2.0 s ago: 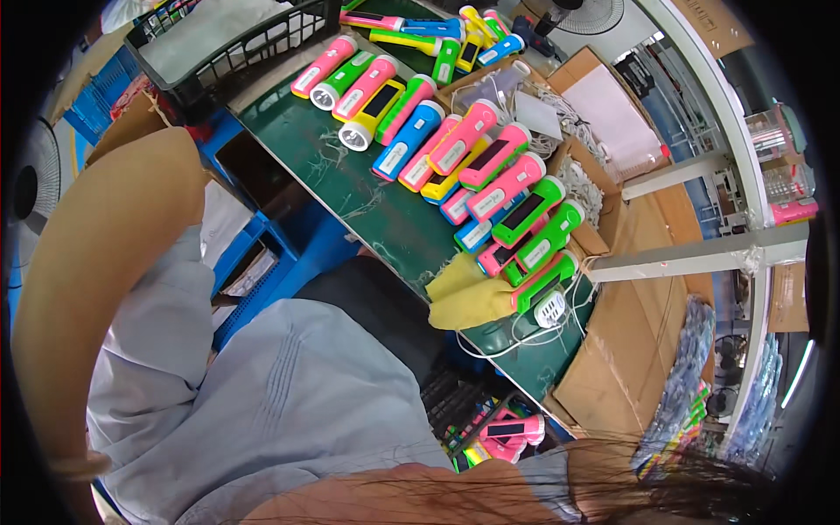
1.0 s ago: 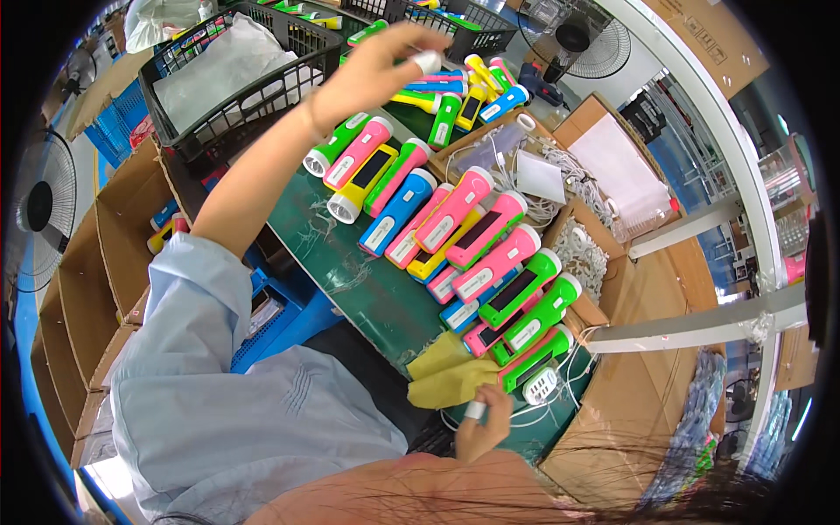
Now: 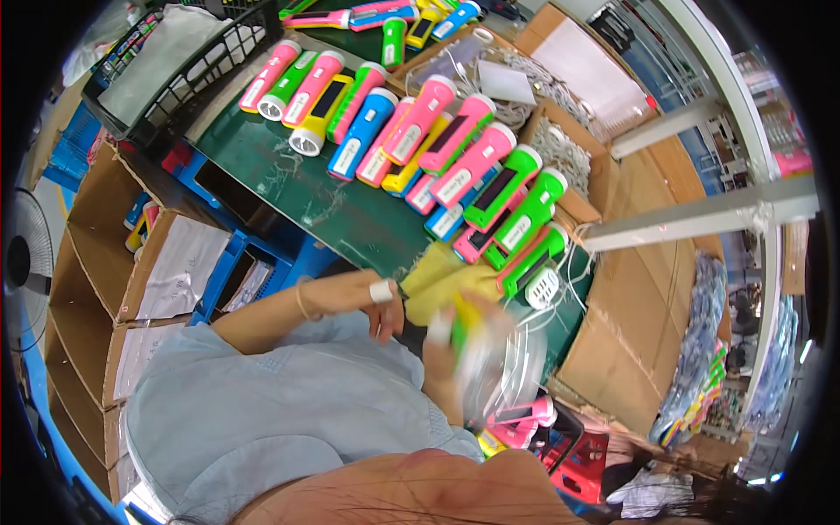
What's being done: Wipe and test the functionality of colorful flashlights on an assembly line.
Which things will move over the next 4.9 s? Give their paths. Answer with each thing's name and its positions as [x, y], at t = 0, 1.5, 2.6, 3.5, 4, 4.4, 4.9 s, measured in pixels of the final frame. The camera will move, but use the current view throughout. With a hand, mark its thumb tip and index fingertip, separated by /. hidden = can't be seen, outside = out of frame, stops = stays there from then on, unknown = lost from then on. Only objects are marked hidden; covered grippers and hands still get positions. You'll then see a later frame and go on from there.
green and yellow flashlight: [466, 325] [436, 284] hidden hidden hidden hidden hidden
green and pink flashlight: [392, 43] [392, 43] [392, 43] [467, 96] [447, 283] [447, 268] [464, 254]
white charging cable: hidden [468, 349] [519, 330] [533, 326] [492, 338] [507, 336] [467, 348]
left hand: [395, 279]/[400, 314] [465, 246]/[473, 262] [71, 248]/[57, 232] [442, 154]/[436, 95] [450, 317]/[465, 270] [478, 238]/[483, 247] [483, 242]/[494, 218]
right hand: [432, 283]/[460, 267] [509, 318]/[512, 316] [500, 308]/[505, 299] [491, 300]/[501, 270] [415, 317]/[438, 286] [467, 311]/[468, 297] [506, 305]/[504, 289]

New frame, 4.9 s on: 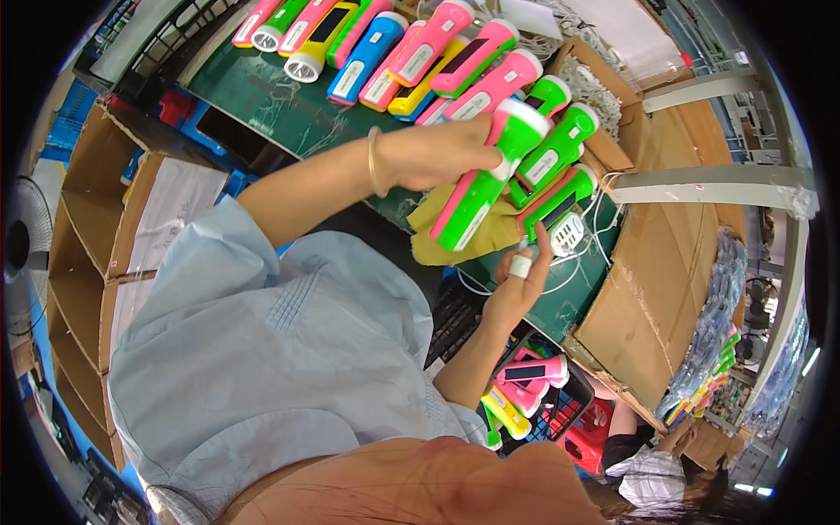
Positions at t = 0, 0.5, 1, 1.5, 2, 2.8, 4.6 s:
green and pink flashlight: [486, 180] [472, 152] [462, 152] [454, 150] [467, 167] [447, 180] [133, 20]
white charging cable: [483, 293] [474, 294] [508, 288] [502, 285] [508, 284] [533, 265] [477, 278]
left hand: [508, 168]/[520, 145] [511, 118]/[515, 125] [453, 82]/[500, 117] [442, 97]/[486, 126] [460, 222]/[479, 147] [454, 219]/[453, 160] [410, 93]/[469, 74]
right hand: [529, 247]/[528, 229] [498, 203]/[504, 197] [410, 267]/[419, 241] [423, 204]/[455, 182] [457, 225]/[465, 200] [463, 206]/[472, 220] [556, 168]/[518, 139]

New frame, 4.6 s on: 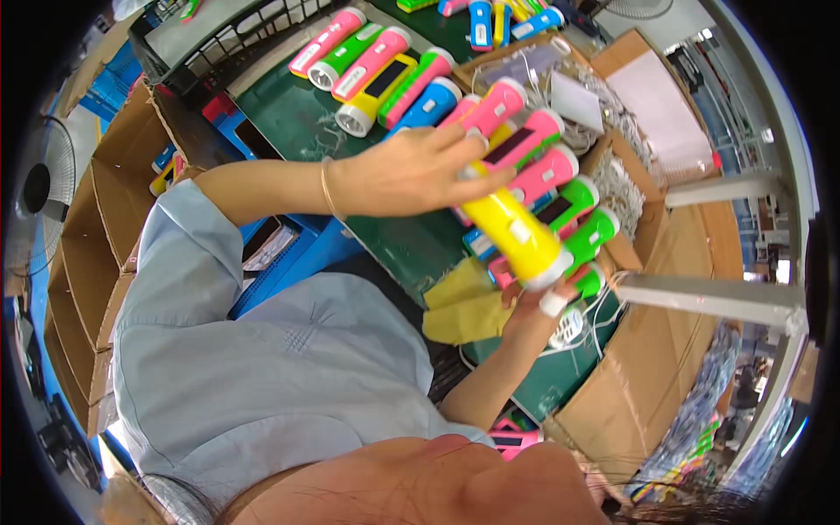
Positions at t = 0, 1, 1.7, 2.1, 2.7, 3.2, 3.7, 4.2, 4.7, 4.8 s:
yellow and pink flashlight: [512, 230] [466, 284] [481, 267] [502, 215] [475, 225] [450, 236] [466, 221] [465, 252] [471, 247] [475, 241]
white charging cable: [479, 364] [511, 364] [473, 359] [472, 368] [500, 371] [490, 373] [512, 364] [468, 360] [471, 364] [513, 361]
left hand: [452, 180]/[512, 176] [504, 271]/[508, 287] [511, 261]/[517, 248] [524, 193]/[529, 193] [480, 171]/[518, 219] [422, 173]/[496, 220] [486, 231]/[496, 207] [483, 276]/[482, 212] [477, 283]/[477, 219] [477, 277]/[478, 211]
right hand: [570, 280]/[542, 238] [485, 306]/[488, 293] [525, 323]/[532, 307] [513, 300]/[518, 289] [418, 337]/[415, 318] [405, 297]/[455, 278] [492, 301]/[482, 283] [500, 301]/[484, 309] [491, 274]/[492, 289] [485, 262]/[488, 273]

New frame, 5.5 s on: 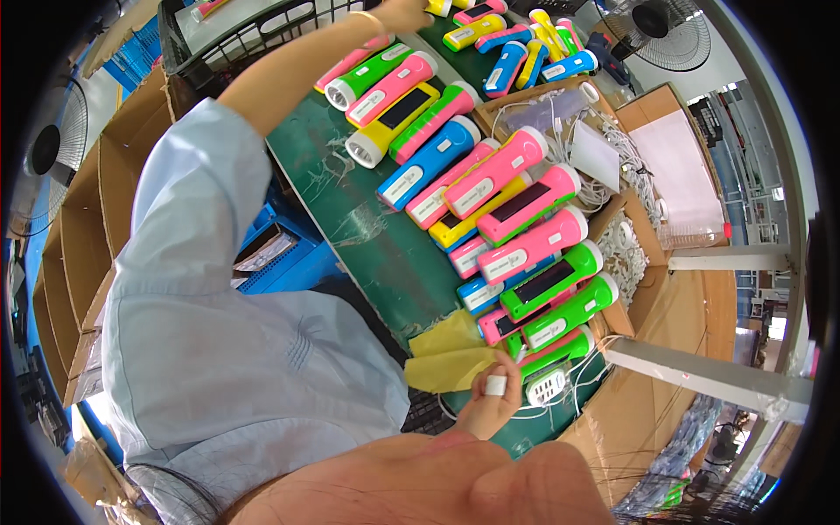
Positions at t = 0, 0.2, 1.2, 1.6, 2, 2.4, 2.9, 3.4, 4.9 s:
yellow and green flashlight: [474, 31] [467, 28] [446, 385] [447, 337] [448, 340] [506, 215] [457, 316] [458, 317] [460, 308]
white charging cable: [522, 416] [530, 411] [456, 427] [488, 418] [488, 415] [442, 414] [437, 423] [463, 434] [441, 414]
left hand: [413, 20]/[412, 9] [458, 41]/[447, 35] [428, 359]/[451, 360] [488, 307]/[493, 317] [492, 310]/[494, 321] [519, 232]/[513, 148] [496, 284]/[505, 287] [444, 225]/[503, 284] [483, 327]/[474, 271]
right hand: [498, 368]/[499, 355] [483, 364]/[478, 354] [492, 369]/[508, 358] [459, 361]/[465, 348] [464, 369]/[463, 357] [496, 366]/[501, 353] [448, 356]/[456, 347] [392, 366]/[398, 355] [478, 369]/[466, 367]

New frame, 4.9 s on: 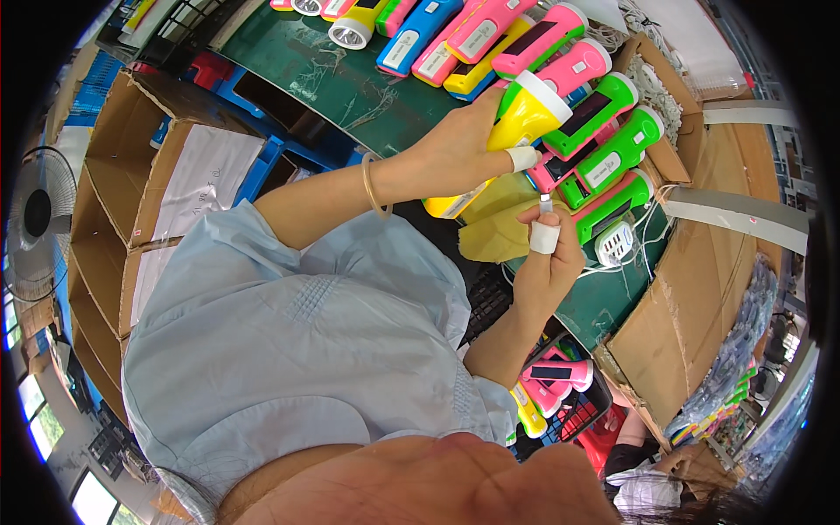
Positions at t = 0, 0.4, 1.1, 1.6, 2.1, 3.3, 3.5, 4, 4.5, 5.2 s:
yellow and green flashlight: [503, 144] [510, 176] [509, 180] [507, 175] [337, 9] [140, 6] stops
blue and pink flashlight: outside outside outside outside outside [562, 131] [539, 146] [506, 246] [507, 187] [522, 65]
white charging cable: [512, 278] [512, 283] [511, 282] [512, 283] [539, 298] [523, 278] [522, 280] [529, 294] [563, 284] [508, 283]
left hand: [535, 162]/[506, 113] [517, 216]/[529, 115] [515, 215]/[518, 148] [514, 210]/[511, 150] outside [495, 81]/[560, 70] [475, 141]/[500, 96] [472, 250]/[511, 221] [548, 154]/[555, 186] [559, 83]/[518, 19]
right hand: [542, 214]/[528, 218] [557, 226]/[536, 235] [541, 209]/[536, 213] [546, 202]/[543, 212] [629, 286]/[617, 276] [602, 141]/[599, 132] [579, 183]/[617, 168] [575, 210]/[569, 208] [513, 236]/[514, 225] [546, 211]/[548, 199]

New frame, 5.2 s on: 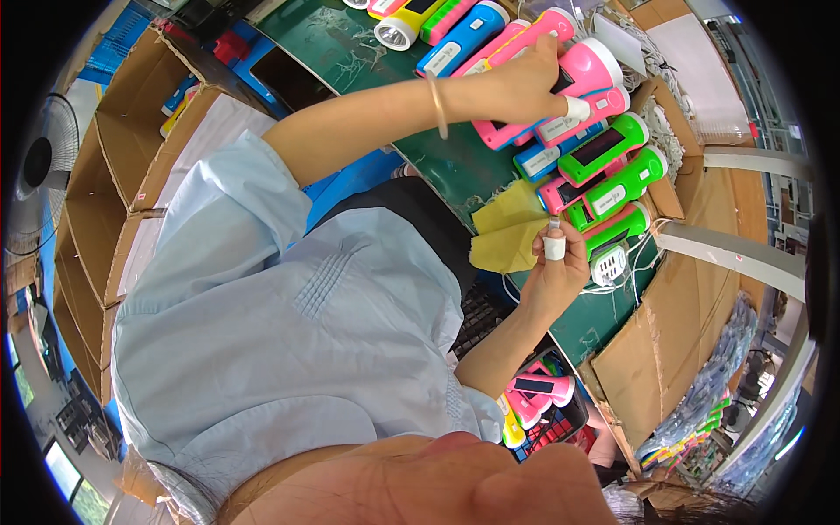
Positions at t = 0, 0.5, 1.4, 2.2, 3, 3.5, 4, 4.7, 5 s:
blue and pink flashlight: [551, 92] [528, 149] [528, 164] [519, 182] [536, 153] [532, 184] [622, 295] [734, 274] [734, 274]
white charging cable: [511, 293] [586, 285] [567, 296] [520, 294] [533, 301] [533, 301] [533, 301] [533, 301] [549, 288]
left hand: [584, 115]/[554, 49] [555, 104]/[565, 142] [561, 168]/[564, 153] [528, 214]/[547, 144] [555, 146]/[573, 137] [541, 93]/[575, 153] [568, 88]/[570, 98] outside outside
right hand: [554, 229]/[557, 218] [489, 243]/[504, 221] [538, 233]/[528, 231] [544, 203]/[541, 216] [604, 258]/[614, 238] [530, 206]/[537, 182] [642, 306]/[619, 274] [519, 281]/[527, 257] [603, 254]/[622, 225]

